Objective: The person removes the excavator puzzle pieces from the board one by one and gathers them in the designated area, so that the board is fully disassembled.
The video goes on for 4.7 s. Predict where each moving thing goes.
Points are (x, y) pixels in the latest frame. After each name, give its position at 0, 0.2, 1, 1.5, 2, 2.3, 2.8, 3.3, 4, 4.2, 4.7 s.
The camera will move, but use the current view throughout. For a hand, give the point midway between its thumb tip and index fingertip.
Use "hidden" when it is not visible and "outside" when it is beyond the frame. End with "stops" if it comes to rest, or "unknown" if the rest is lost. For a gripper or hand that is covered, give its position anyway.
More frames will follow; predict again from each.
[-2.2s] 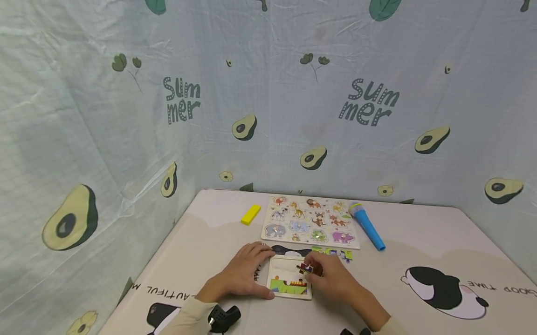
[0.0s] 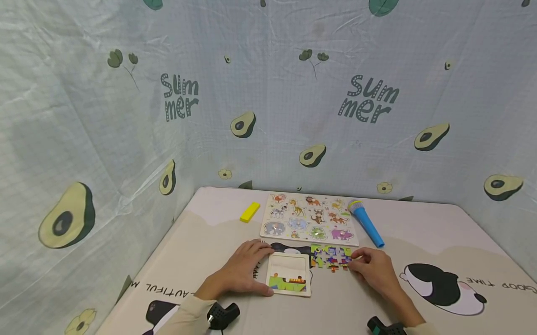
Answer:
green and blue corner puzzle piece: (275, 282) (275, 282) (275, 282) (275, 282) (275, 282) (275, 281) (276, 279) (274, 279) (287, 274) (294, 272) (310, 272)
right hand: (347, 260) (347, 261) (346, 258) (318, 256) (283, 272) (273, 281) (273, 280) (273, 276) (286, 264) (292, 263) (308, 263)

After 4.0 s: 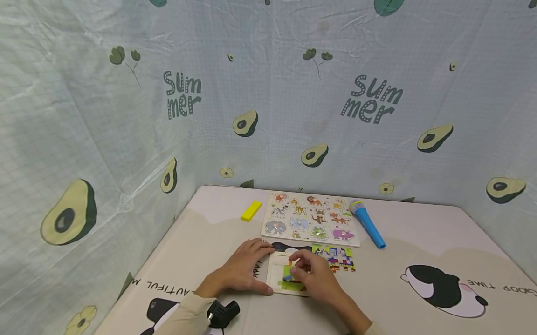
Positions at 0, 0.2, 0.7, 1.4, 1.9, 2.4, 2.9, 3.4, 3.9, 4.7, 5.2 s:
green and blue corner puzzle piece: (288, 274) (295, 272) (311, 272) (318, 275) (318, 275) (317, 276) (317, 276) hidden hidden hidden hidden
green edge puzzle piece: (288, 286) (288, 286) (288, 286) (288, 286) (288, 286) (288, 286) (288, 286) (288, 286) (286, 284) (289, 283) (300, 280)
right hand: (287, 264) (293, 263) (309, 264) (316, 272) (316, 273) (315, 274) (313, 272) (290, 277) (283, 282) (285, 277) (300, 274)

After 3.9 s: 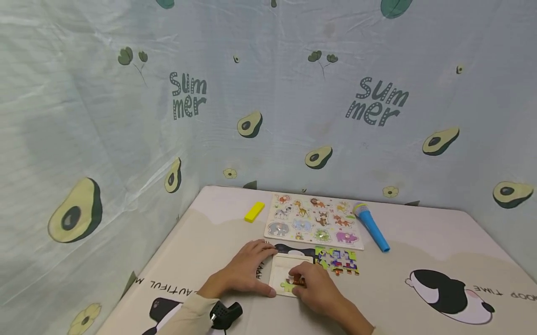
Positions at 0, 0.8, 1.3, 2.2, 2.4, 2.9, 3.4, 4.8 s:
green edge puzzle piece: (289, 286) (292, 285) (303, 282) (336, 279) (337, 279) (336, 279) (334, 280) hidden
right hand: (286, 284) (288, 278) (303, 276) (335, 274) (337, 275) (337, 278) (336, 279) (299, 281)

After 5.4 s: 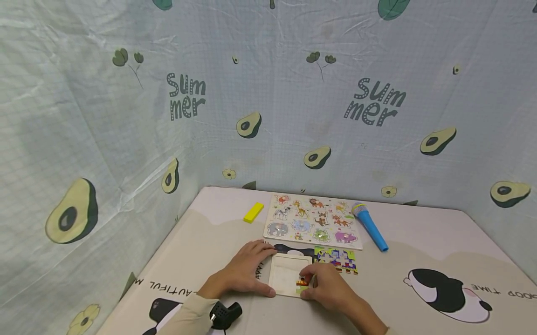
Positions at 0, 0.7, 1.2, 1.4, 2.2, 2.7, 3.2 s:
green and orange corner puzzle piece: (303, 284) (301, 284) (318, 269) (330, 266) (351, 278) stops
right hand: (295, 287) (295, 281) (312, 265) (322, 262) (347, 272) (348, 275) (349, 277)

